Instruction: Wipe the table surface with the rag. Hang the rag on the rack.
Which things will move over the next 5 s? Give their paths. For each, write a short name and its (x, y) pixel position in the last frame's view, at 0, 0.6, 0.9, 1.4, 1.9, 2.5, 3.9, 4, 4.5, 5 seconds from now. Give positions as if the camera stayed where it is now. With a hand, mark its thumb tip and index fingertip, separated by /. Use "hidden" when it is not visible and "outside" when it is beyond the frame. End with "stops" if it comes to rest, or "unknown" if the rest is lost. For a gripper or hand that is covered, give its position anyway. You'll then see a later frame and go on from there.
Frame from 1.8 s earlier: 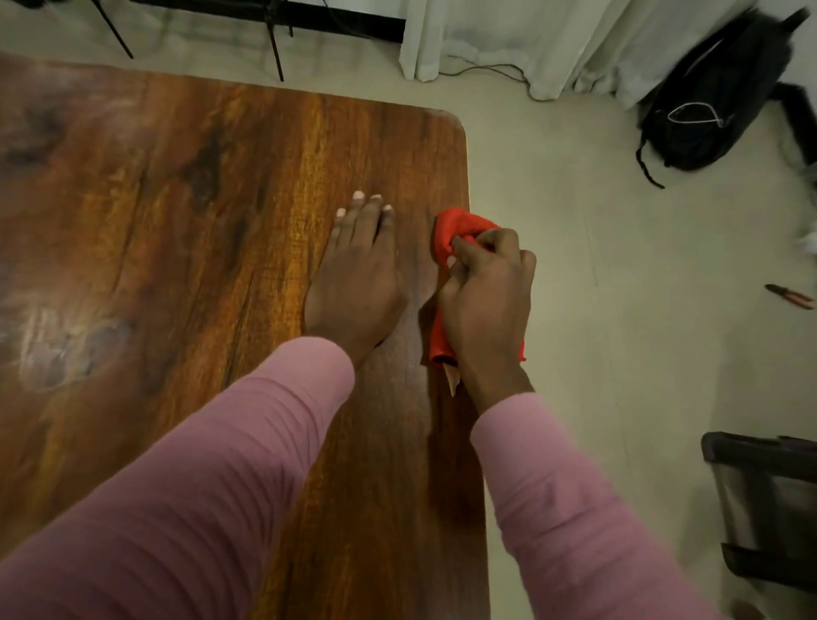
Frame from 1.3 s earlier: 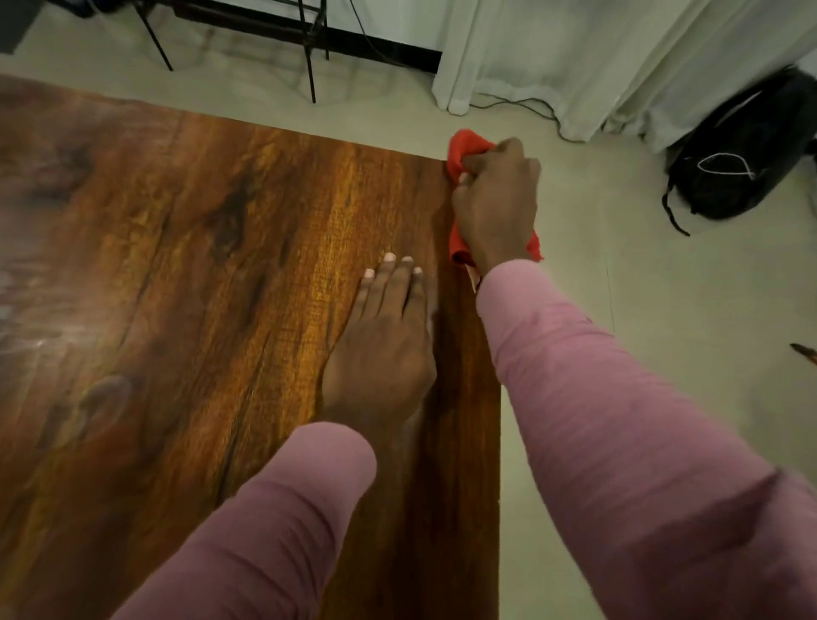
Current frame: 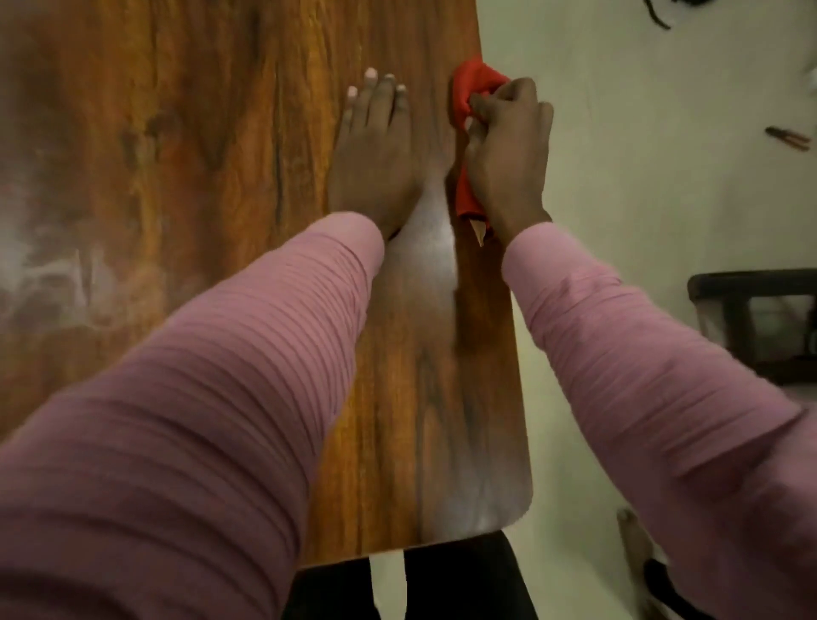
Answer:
red rag: (485, 138) (513, 416) (490, 457) (441, 481) (463, 526) (705, 415) outside outside outside outside
left hand: (402, 133)/(393, 83) (395, 349)/(393, 294) (380, 409)/(374, 355) (381, 498)/(357, 436) (361, 505)/(371, 446) (599, 411)/(599, 361) outside outside outside outside
right hand: (479, 113)/(471, 95) (504, 401)/(503, 373) (463, 444)/(462, 408) (405, 500)/(436, 453) (468, 496)/(449, 492) (739, 388)/(728, 347) outside outside outside outside

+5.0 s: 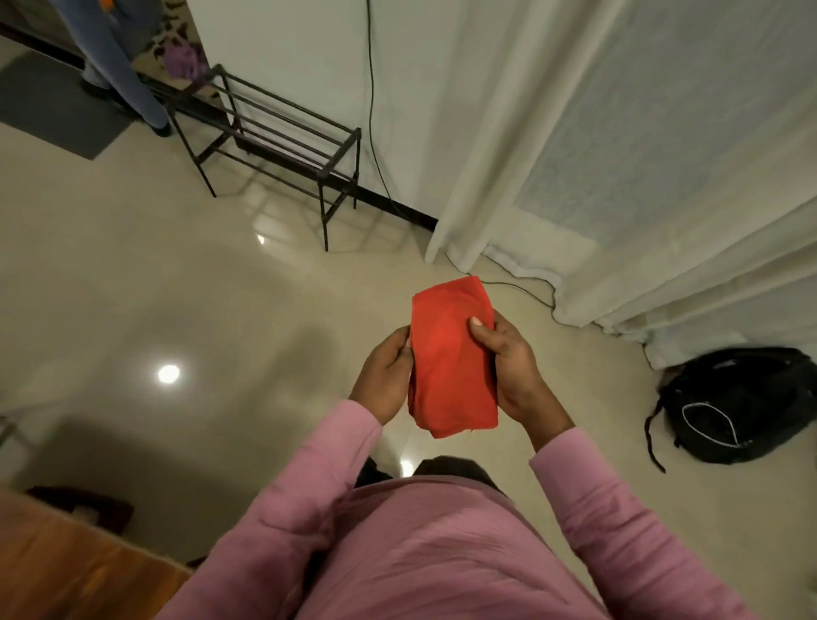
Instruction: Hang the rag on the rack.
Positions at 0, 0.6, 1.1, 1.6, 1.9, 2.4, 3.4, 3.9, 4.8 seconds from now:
red rag: (453, 357) (341, 222) (291, 122) (193, 61) (159, 44) (132, 9) outside outside outside
left hand: (413, 338)/(436, 330) (297, 231)/(300, 218) (238, 137)/(240, 121) (168, 65)/(187, 59) (145, 44)/(160, 42) (118, 10)/outside outside outside outside
right hand: (468, 318)/(457, 305) (347, 185)/(342, 179) (303, 95)/(303, 89) (212, 40)/(217, 35) (172, 9)/(185, 12) outside outside outside (224, 18)/(212, 29)

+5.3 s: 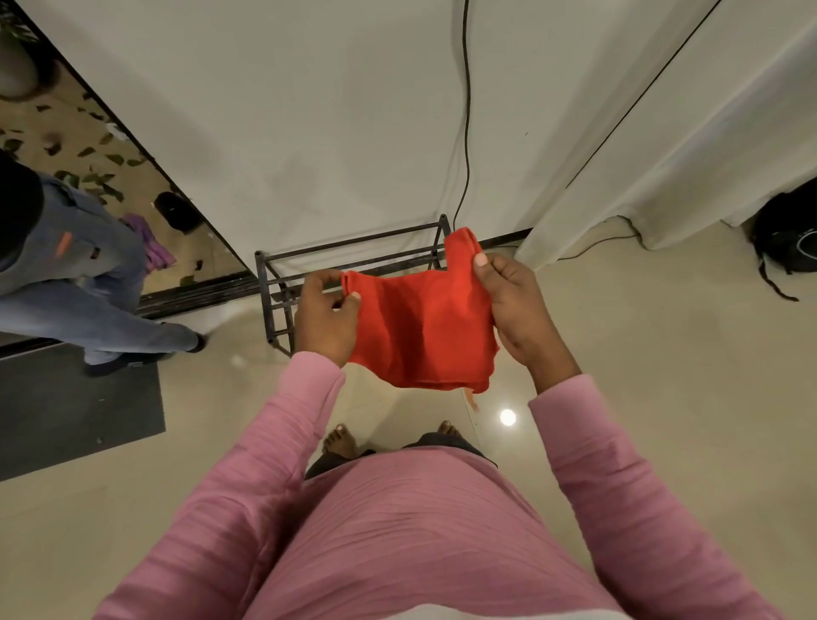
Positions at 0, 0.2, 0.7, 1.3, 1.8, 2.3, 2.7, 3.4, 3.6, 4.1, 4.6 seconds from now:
red rag: (419, 326) (422, 331) (402, 294) (402, 320) (401, 290) (399, 289) (413, 286) (400, 328) (387, 312) (370, 276) (365, 273)
left hand: (355, 292)/(345, 277) (365, 286)/(351, 282) (395, 291)/(370, 247) (336, 295)/(334, 251) (341, 270)/(329, 268) (289, 277)/(284, 283) (371, 248)/(374, 252) (354, 356)/(355, 350) (308, 344)/(314, 342) (264, 281)/(264, 275) (256, 285)/(266, 276)
right hand: (474, 254)/(462, 274) (465, 246)/(455, 261) (390, 320)/(400, 309) (431, 289)/(441, 303) (471, 215)/(478, 220) (506, 231)/(510, 241) (488, 268)/(490, 262) (438, 264)/(424, 257) (463, 256)/(451, 246) (481, 225)/(469, 219) (465, 233)/(459, 231)

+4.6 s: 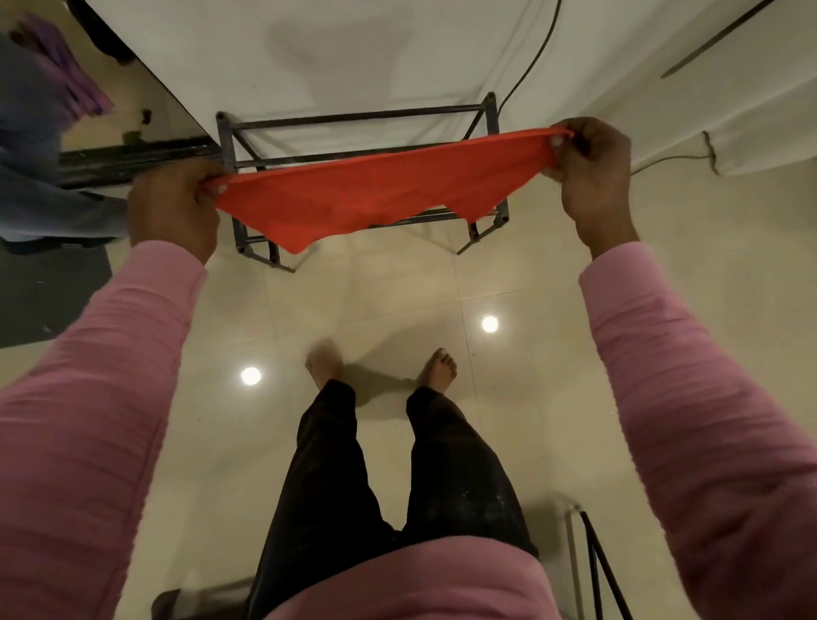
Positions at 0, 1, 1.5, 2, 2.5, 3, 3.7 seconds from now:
red rag: (383, 188) (382, 153) (393, 155) (396, 227) (388, 255) (381, 244) (383, 233)
left hand: (206, 184)/(224, 170) (212, 131)/(227, 111) (241, 141)/(251, 125) (289, 250)/(290, 237) (304, 298)/(309, 292) (301, 272)/(305, 270) (315, 271)/(316, 267)
right hand: (557, 142)/(547, 137) (554, 110)/(544, 103) (543, 122)/(535, 120) (506, 214)/(498, 210) (483, 270)/(477, 267) (468, 262)/(462, 252) (468, 250)/(462, 240)

